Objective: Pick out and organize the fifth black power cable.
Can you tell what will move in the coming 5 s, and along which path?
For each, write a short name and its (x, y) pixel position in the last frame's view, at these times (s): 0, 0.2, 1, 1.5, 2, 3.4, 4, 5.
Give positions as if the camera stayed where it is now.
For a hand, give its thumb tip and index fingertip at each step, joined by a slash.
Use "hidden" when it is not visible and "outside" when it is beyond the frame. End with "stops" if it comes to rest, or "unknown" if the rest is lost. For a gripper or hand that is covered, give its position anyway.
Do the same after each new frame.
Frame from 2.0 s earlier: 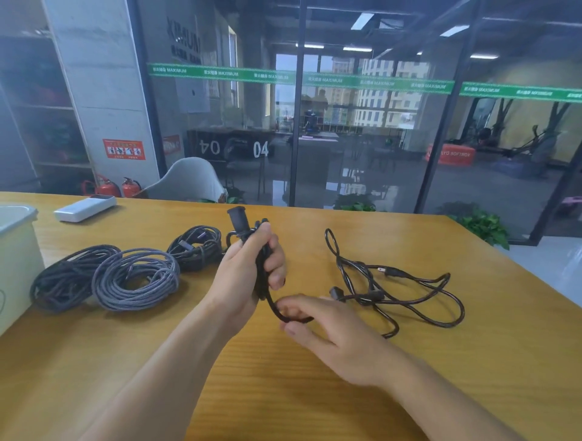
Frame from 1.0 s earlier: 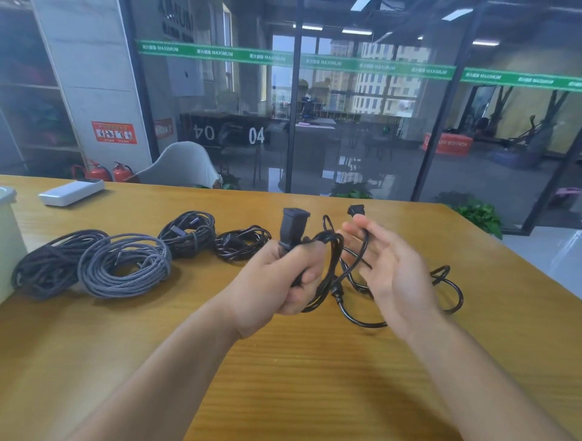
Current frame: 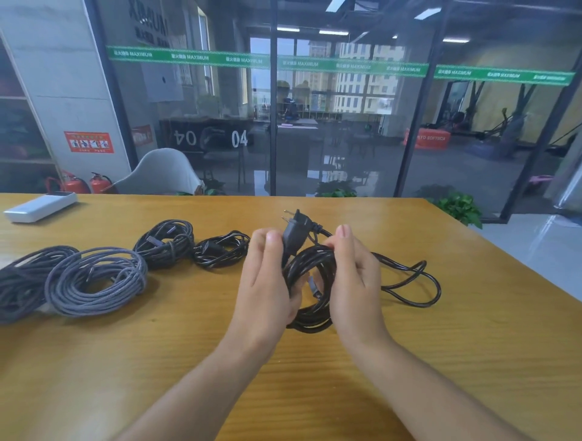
long black power cable: (309, 284) (310, 285) (307, 287) (285, 281) (289, 285) (284, 272) (283, 275) (289, 275)
left hand: (273, 229)/(294, 251) (279, 234)/(289, 255) (281, 230)/(292, 255) (250, 223)/(258, 249) (261, 228)/(265, 258) (248, 223)/(248, 248) (256, 219)/(256, 243) (255, 224)/(265, 240)
right hand: (349, 227)/(324, 262) (341, 231)/(308, 242) (336, 229)/(306, 231) (296, 270)/(281, 273) (271, 286)/(293, 295) (331, 247)/(326, 244) (303, 247)/(287, 253) (305, 250)/(296, 257)

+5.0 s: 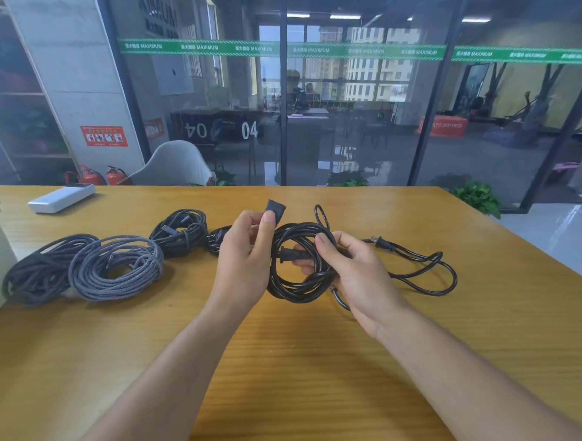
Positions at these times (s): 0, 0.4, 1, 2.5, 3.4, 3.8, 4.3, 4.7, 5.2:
long black power cable: (302, 262) (308, 266) (321, 264) (348, 260) (324, 273) (306, 275) (300, 289) (297, 293) (261, 284)
left hand: (268, 211)/(278, 227) (273, 216)/(281, 237) (301, 224)/(304, 232) (316, 267)/(335, 270) (312, 264)/(321, 246) (293, 262)/(299, 245) (298, 273)/(284, 245) (293, 283)/(275, 252) (257, 273)/(239, 247)
right hand: (318, 237)/(309, 244) (311, 243)/(297, 236) (308, 269)/(316, 227) (390, 204)/(379, 210) (348, 221)/(322, 222) (327, 251)/(317, 234) (301, 280)/(312, 242) (300, 295)/(309, 251) (264, 291)/(281, 255)

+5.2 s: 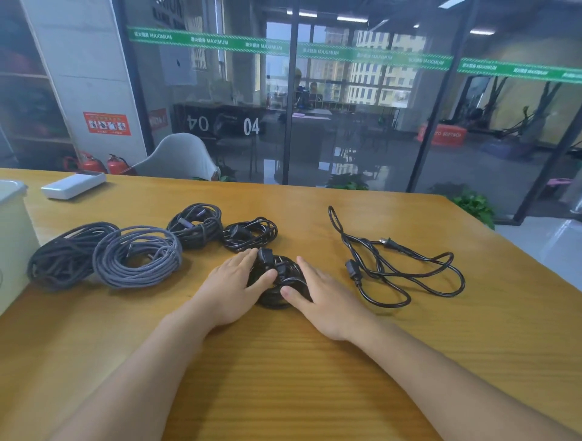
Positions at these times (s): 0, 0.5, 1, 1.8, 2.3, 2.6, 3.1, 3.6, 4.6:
long black power cable: (277, 280) (265, 276) (279, 288) (287, 291) (286, 289) (296, 278) (297, 266) (308, 268) (295, 262)
left hand: (274, 270)/(255, 243) (267, 267)/(243, 239) (296, 310)/(269, 245) (307, 302)/(273, 246) (283, 279)/(280, 255) (293, 274)/(288, 232) (286, 236)/(286, 257) (309, 243)/(317, 245) (293, 227)/(297, 212)
right hand: (282, 287)/(297, 253) (289, 273)/(285, 273) (288, 277)/(282, 268) (280, 283)/(278, 280) (300, 259)/(299, 254) (321, 239)/(318, 235) (324, 237)/(320, 230) (329, 223)/(306, 238) (301, 235)/(294, 215)

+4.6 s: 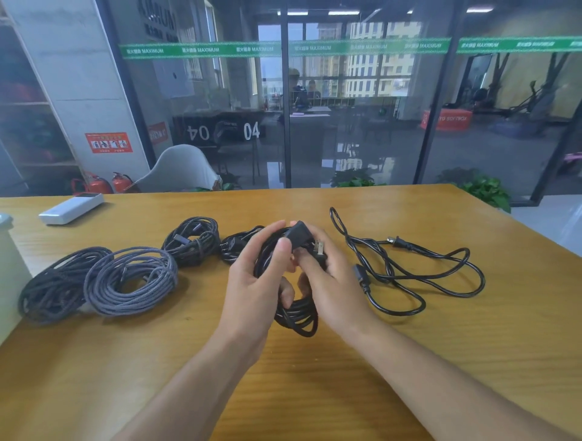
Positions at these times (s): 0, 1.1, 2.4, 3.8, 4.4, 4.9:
long black power cable: (293, 276) (299, 271) (315, 272) (289, 301) (283, 305) (250, 281)
left hand: (285, 240)/(290, 222) (271, 236)/(291, 230) (279, 236)/(319, 261) (290, 280)/(286, 261) (293, 295)/(270, 259) (247, 261)/(233, 242)
right hand: (297, 246)/(289, 225) (330, 231)/(309, 244) (339, 226)/(321, 250) (291, 291)/(279, 267) (290, 319)/(292, 276) (243, 296)/(258, 258)

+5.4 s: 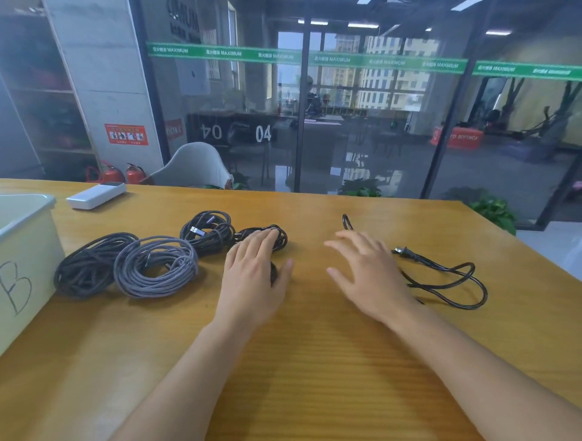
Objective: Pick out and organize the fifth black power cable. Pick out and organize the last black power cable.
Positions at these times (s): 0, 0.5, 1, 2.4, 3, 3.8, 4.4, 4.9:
long black power cable: (272, 272) (253, 277) stops
short black power cable: (427, 276) (417, 274) (399, 271) (393, 286) (386, 277) (372, 294) (380, 286) (382, 290)
left hand: (290, 258)/(274, 232) (393, 296)/(378, 260) (345, 278)/(342, 260) (347, 278)/(355, 254) (318, 263)/(328, 251) (320, 266)/(324, 258) (311, 267)/(316, 259) (357, 282)/(359, 259)
right hand: (327, 266)/(325, 240) (402, 274)/(398, 277) (407, 273)/(392, 255) (382, 267)/(378, 263) (460, 217)/(451, 238) (381, 266)/(374, 279) (435, 246)/(437, 245) (401, 292)/(415, 294)

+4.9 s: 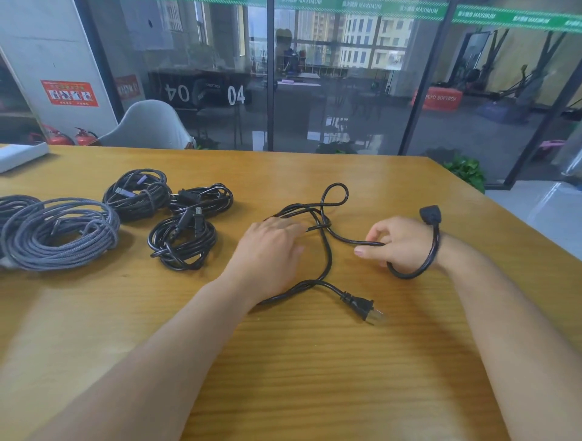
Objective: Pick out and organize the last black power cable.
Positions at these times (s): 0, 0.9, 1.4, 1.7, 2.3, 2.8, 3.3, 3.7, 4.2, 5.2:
short black power cable: (320, 246) (314, 260) (310, 265) (311, 265) (319, 281) (335, 264) (336, 267) (332, 256) (333, 267) (368, 240)
left hand: (302, 240)/(307, 215) (290, 225)/(310, 198) (300, 235)/(309, 213) (296, 244)/(320, 216) (302, 262)/(325, 228) (290, 210)/(300, 202) (303, 228)/(309, 199) (274, 210)/(278, 210) (275, 201)/(278, 203) (274, 226)/(282, 221)
right hand: (352, 249)/(368, 250) (324, 228)/(311, 230) (313, 243)/(301, 231) (308, 245)/(309, 243) (318, 243)/(319, 251) (336, 242)/(344, 247) (334, 238)/(343, 241) (348, 233)/(352, 237) (339, 247)/(324, 236) (386, 200)/(388, 177)

